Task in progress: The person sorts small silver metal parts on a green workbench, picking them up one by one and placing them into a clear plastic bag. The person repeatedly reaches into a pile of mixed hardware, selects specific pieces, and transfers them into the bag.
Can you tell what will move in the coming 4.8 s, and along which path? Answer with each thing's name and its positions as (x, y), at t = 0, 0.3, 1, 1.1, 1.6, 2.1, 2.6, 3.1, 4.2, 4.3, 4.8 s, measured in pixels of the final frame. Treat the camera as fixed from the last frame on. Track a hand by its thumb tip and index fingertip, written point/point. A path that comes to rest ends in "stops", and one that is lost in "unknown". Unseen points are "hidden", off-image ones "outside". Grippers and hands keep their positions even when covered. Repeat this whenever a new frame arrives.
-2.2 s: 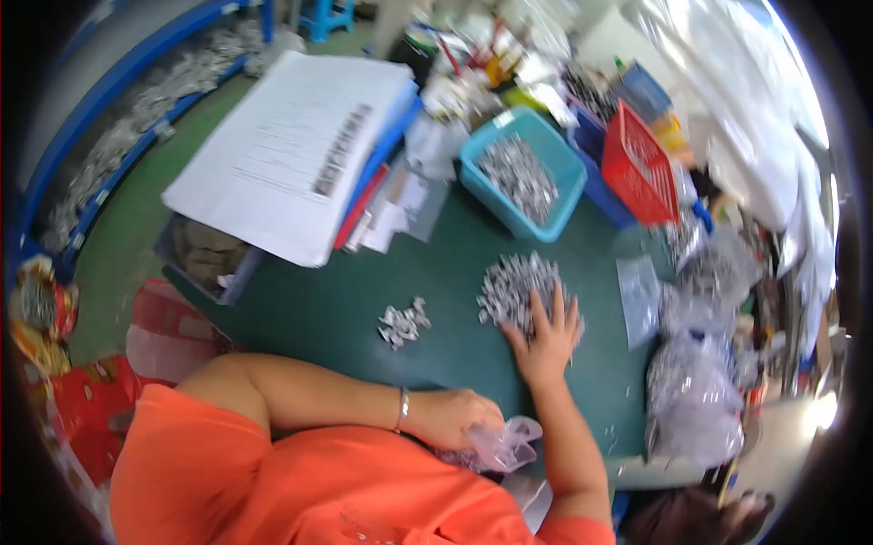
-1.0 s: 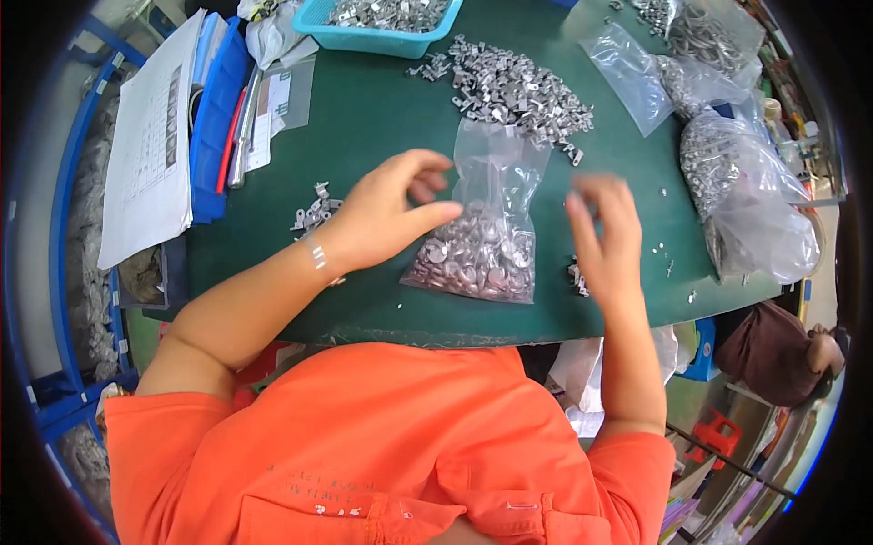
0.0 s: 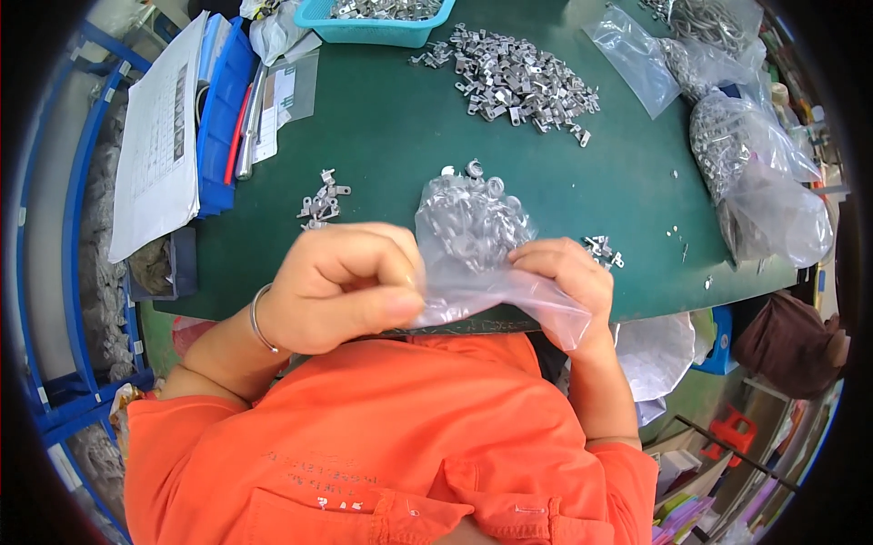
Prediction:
small clear plastic bag: (484, 259) (526, 230) (659, 140) (628, 140) stops
pile of round silver parts: (473, 221) (457, 223) (482, 208) (470, 199) (465, 188) stops
round silver hooked part: hidden hidden (536, 311) (536, 311) (534, 310) (514, 304) (510, 308) (459, 303) stops
round silver hooked part: hidden hidden hidden hidden hidden hidden (523, 292) (520, 293) (486, 306) stops
left hand: (406, 291)/(387, 306) (440, 300)/(415, 162) (475, 256)/(507, 219) (473, 241)/(501, 203) (481, 283)/(502, 271) (500, 293)/(509, 290) (491, 297)/(502, 288) (450, 295)/(458, 290) stops
right hand: (512, 281)/(529, 247) (543, 231)/(546, 230) (669, 204)/(687, 178) (644, 239)/(653, 216) (544, 316)/(551, 308) (529, 304)/(521, 297) (518, 320)/(524, 313) (523, 305)/(538, 291) (527, 284)/(534, 270) (527, 288)/(534, 275) (524, 298)/(535, 284)

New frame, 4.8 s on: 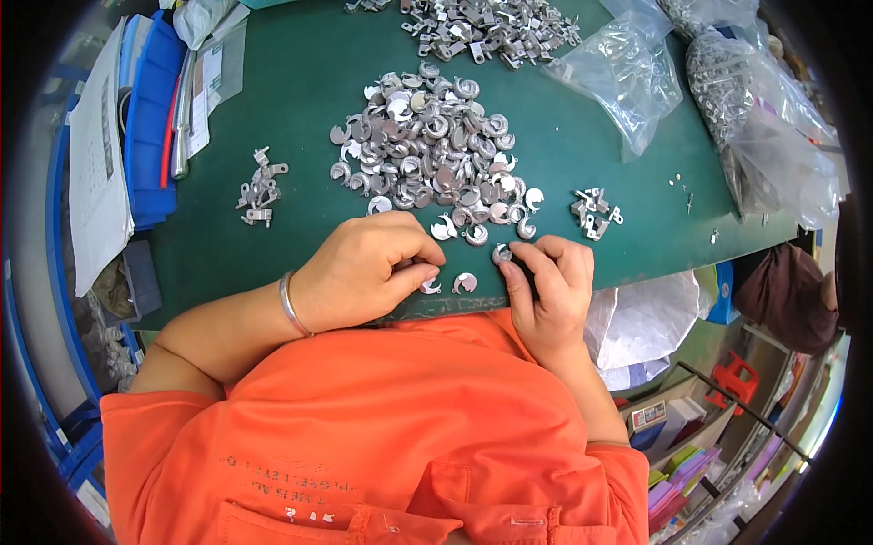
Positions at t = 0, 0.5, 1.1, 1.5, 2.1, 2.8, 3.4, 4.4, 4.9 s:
round silver hooked part: (502, 253) (490, 278) stops
round silver hooked part: (525, 229) (526, 224) (526, 254) (516, 263) stops
left hand: (429, 269)/(434, 261) (427, 270)/(431, 262) (426, 270)/(431, 261) (424, 263)/(431, 255) (469, 208)/(489, 186) (334, 121)/(336, 107) stops
right hand: (510, 266)/(521, 250) (528, 240)/(540, 220) (525, 264)/(533, 254) (543, 219)/(548, 201) (545, 235)/(551, 223) (515, 214)/(525, 205) (522, 204)/(527, 193) (552, 207)/(540, 194) (508, 200)/(516, 188)

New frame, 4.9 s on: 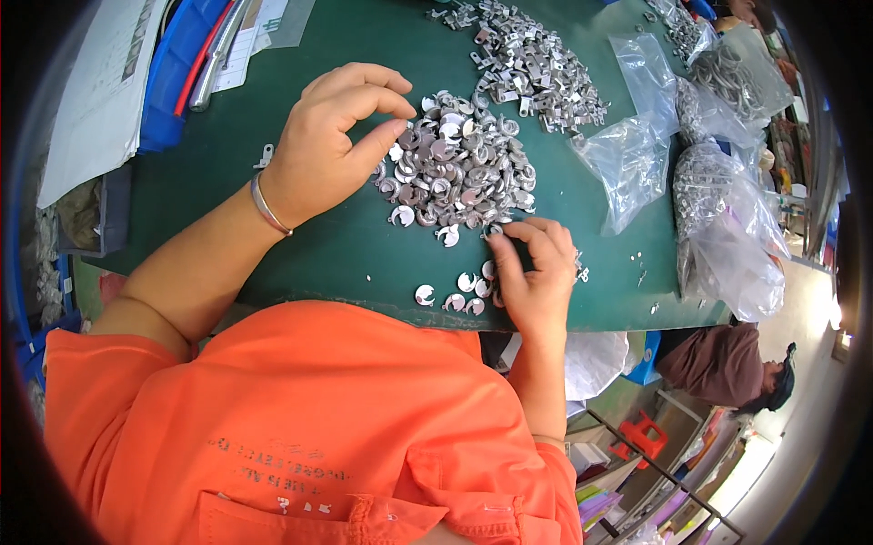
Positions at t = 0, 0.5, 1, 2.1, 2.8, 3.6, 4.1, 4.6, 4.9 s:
round silver hooked part: hidden hidden hidden (454, 237) (452, 242) (435, 279) stops
left hand: (387, 121)/(398, 111) (389, 125)/(398, 115) (452, 271)/(470, 251) (440, 227)/(448, 229) (437, 238)/(448, 230) (426, 251)/(453, 240) (420, 249)/(441, 240) (441, 231)/(451, 226) (428, 250)/(436, 248)
right hand: (504, 238)/(514, 231) (504, 274)/(507, 260) (480, 275)/(484, 268) (549, 257)/(548, 245) (551, 255)/(545, 245) (514, 274)/(513, 264) (548, 284)/(558, 273) (509, 228)/(514, 212) (527, 235)/(522, 224)

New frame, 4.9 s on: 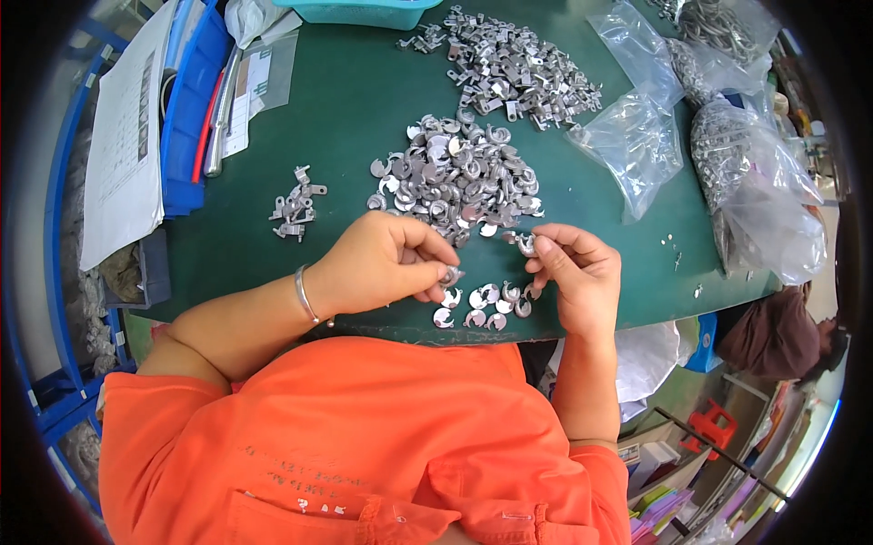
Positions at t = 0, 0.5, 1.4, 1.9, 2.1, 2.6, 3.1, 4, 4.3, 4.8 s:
left hand: (440, 270)/(449, 267) (450, 285)/(457, 267) (431, 257)/(444, 237) (438, 237)/(445, 227) (434, 230)/(444, 224) (413, 267)/(424, 260) (427, 257)/(437, 240) (414, 238)/(420, 231) (428, 197)/(428, 183) (446, 159)/(446, 146)
right hand: (539, 240)/(534, 230) (537, 259)/(533, 249) (486, 282)/(484, 274) (472, 246)/(476, 230) (474, 245)/(478, 232) (497, 263)/(491, 260) (493, 217)/(489, 206) (499, 227)/(502, 216) (717, 83)/(729, 70) unknown

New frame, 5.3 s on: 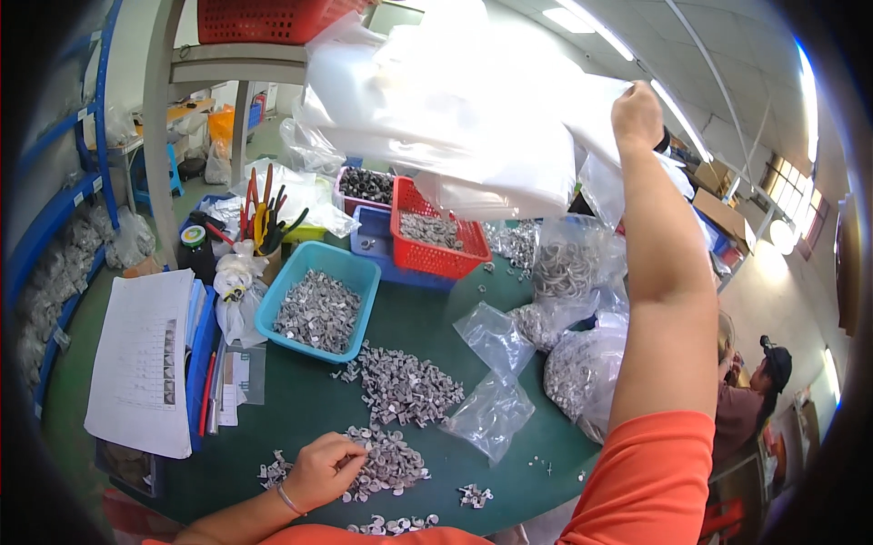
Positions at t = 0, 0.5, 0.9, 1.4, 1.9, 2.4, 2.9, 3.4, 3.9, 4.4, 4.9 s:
large clear plastic bag: (595, 112) (699, 199) (570, 494) (611, 524) outside outside outside outside outside outside outside
left hand: (363, 459)/(363, 454) (455, 474)/(459, 418) (546, 513)/(555, 503) outside outside outside outside outside outside outside outside
right hand: (634, 91)/(631, 95) (752, 239)/(756, 232) (608, 526)/(623, 512) (613, 532)/(609, 516) (634, 540)/(624, 532) outside outside outside outside/(585, 544) outside (485, 497)/(488, 488)

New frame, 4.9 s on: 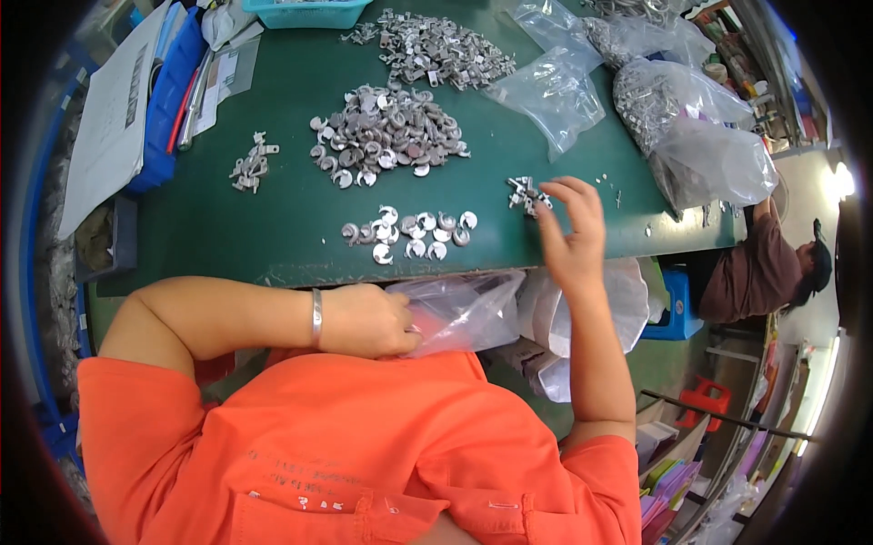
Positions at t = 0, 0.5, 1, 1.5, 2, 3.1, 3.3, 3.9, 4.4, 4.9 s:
small bunch of metal brackets: (527, 195) (544, 193) (550, 183) (550, 183) (550, 183) (550, 183) (550, 183) hidden hidden hidden
round silver hooked part: hidden hidden hidden (473, 166) (487, 177) (493, 188) (481, 197) stops
right hand: (539, 207)/(544, 191) (529, 193)/(534, 181) (470, 173)/(460, 152) (495, 183)/(494, 175) (509, 177)/(500, 183) (506, 202)/(504, 192) (496, 221)/(496, 212) (491, 164)/(488, 157) (484, 188)/(481, 177) (475, 175)/(472, 174)

